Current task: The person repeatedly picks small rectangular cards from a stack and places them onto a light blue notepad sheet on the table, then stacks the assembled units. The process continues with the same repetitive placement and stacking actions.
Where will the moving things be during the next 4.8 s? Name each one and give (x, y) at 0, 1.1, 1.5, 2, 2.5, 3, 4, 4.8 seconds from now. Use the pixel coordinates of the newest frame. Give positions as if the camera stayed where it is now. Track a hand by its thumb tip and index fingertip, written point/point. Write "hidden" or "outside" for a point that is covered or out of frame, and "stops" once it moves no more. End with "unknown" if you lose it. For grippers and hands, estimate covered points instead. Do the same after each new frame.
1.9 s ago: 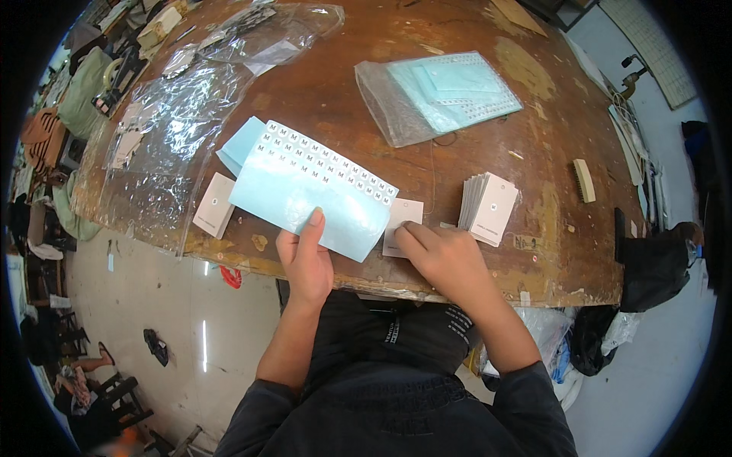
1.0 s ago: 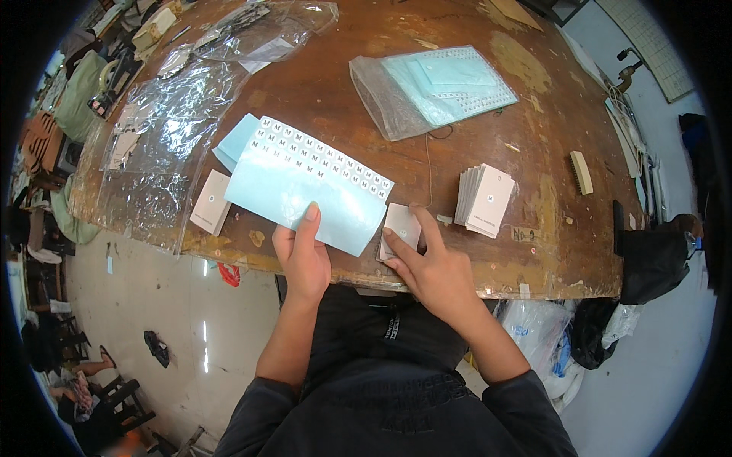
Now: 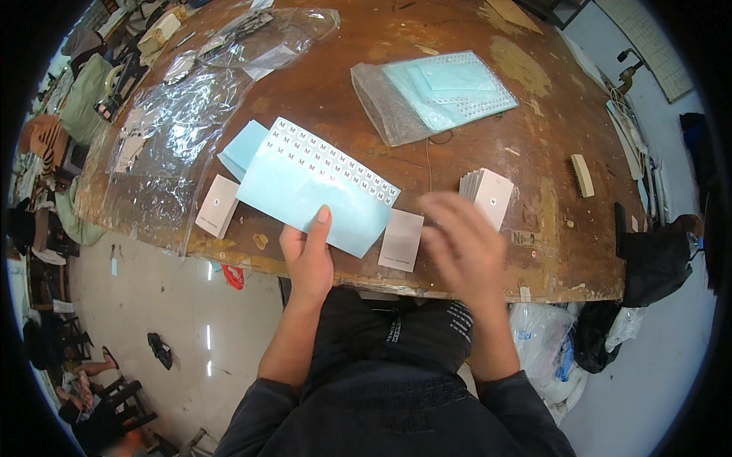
pale pink tag card: (400, 240) (400, 240) (400, 240) (400, 240) (400, 240) (400, 239) (480, 214) (490, 204)
left hand: (320, 212)/(323, 193) (331, 218)/(333, 198) (334, 220)/(336, 199) (332, 220)/(334, 199) (315, 210)/(317, 193) (309, 212)/(313, 193) (310, 210)/(306, 188) (319, 214)/(320, 194)
right hand: (422, 230)/(425, 203) (356, 202)/(358, 183) (361, 199)/(362, 180) (360, 201)/(362, 183) (409, 242)/(406, 229) (398, 267)/(407, 234) (461, 248)/(479, 212) (366, 215)/(365, 194)

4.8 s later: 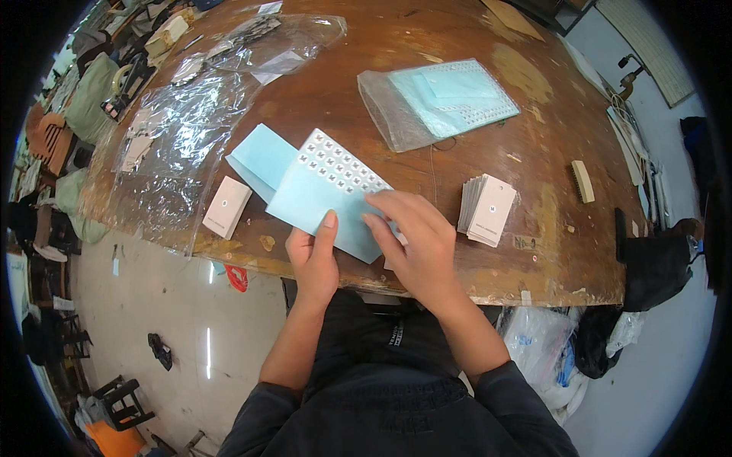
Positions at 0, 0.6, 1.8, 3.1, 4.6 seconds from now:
left hand: (326, 217)/(327, 197) (327, 222)/(338, 199) (317, 225)/(329, 198) (290, 207)/(301, 185) (292, 208)/(305, 188)
right hand: (372, 218)/(372, 198) (355, 209)/(362, 180) (363, 209)/(368, 193) (416, 257)/(407, 238) (408, 268)/(400, 245)

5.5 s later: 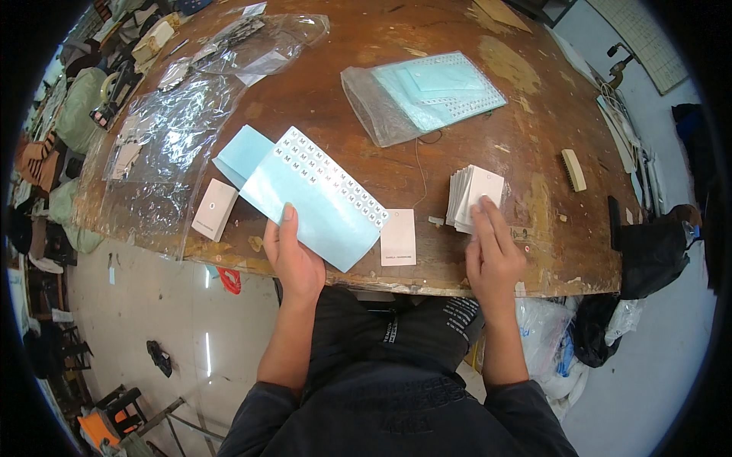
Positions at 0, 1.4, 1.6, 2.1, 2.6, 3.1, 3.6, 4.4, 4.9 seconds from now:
left hand: (282, 208)/(294, 188) (310, 217)/(306, 195) (311, 216)/(306, 194) (310, 216)/(306, 194) (283, 209)/(278, 188) stops
right hand: (480, 238)/(476, 210) (338, 202)/(336, 186) (339, 203)/(339, 185) (346, 201)/(345, 186) (412, 253)/(403, 235) (386, 271)/(387, 223) (395, 272)/(390, 236) (395, 275)/(390, 237) (402, 273)/(375, 253)

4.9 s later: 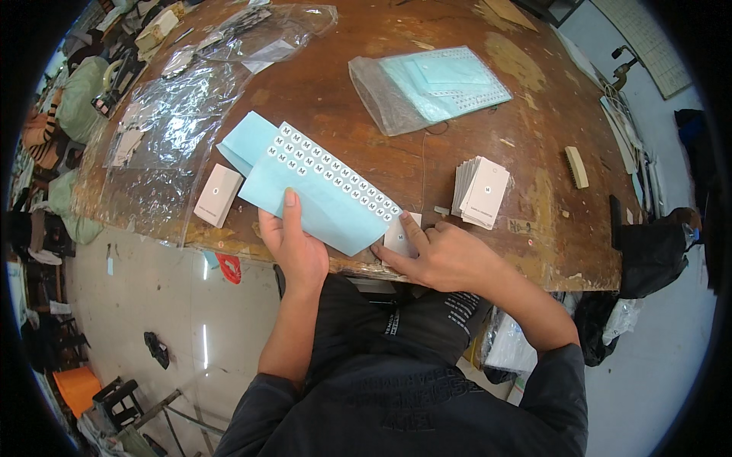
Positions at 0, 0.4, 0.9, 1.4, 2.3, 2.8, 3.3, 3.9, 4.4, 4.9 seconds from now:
light blue sheet of M stickers: (318, 190) (318, 190) (319, 190) (319, 190) (319, 192) (318, 191) (328, 193) (325, 205) (331, 200) (320, 195)
pale pink tag card: (401, 238) (404, 238) (407, 236) (412, 234) (422, 220) (503, 189) (487, 190) stops
right hand: (406, 263)/(380, 242) (408, 266)/(394, 256) (406, 264)/(396, 252) (405, 271)/(401, 254) (428, 250)/(424, 230) (496, 223)/(493, 197) (443, 228)/(445, 203) (334, 193)/(338, 177) (351, 185)/(352, 173) (423, 257)/(413, 240)

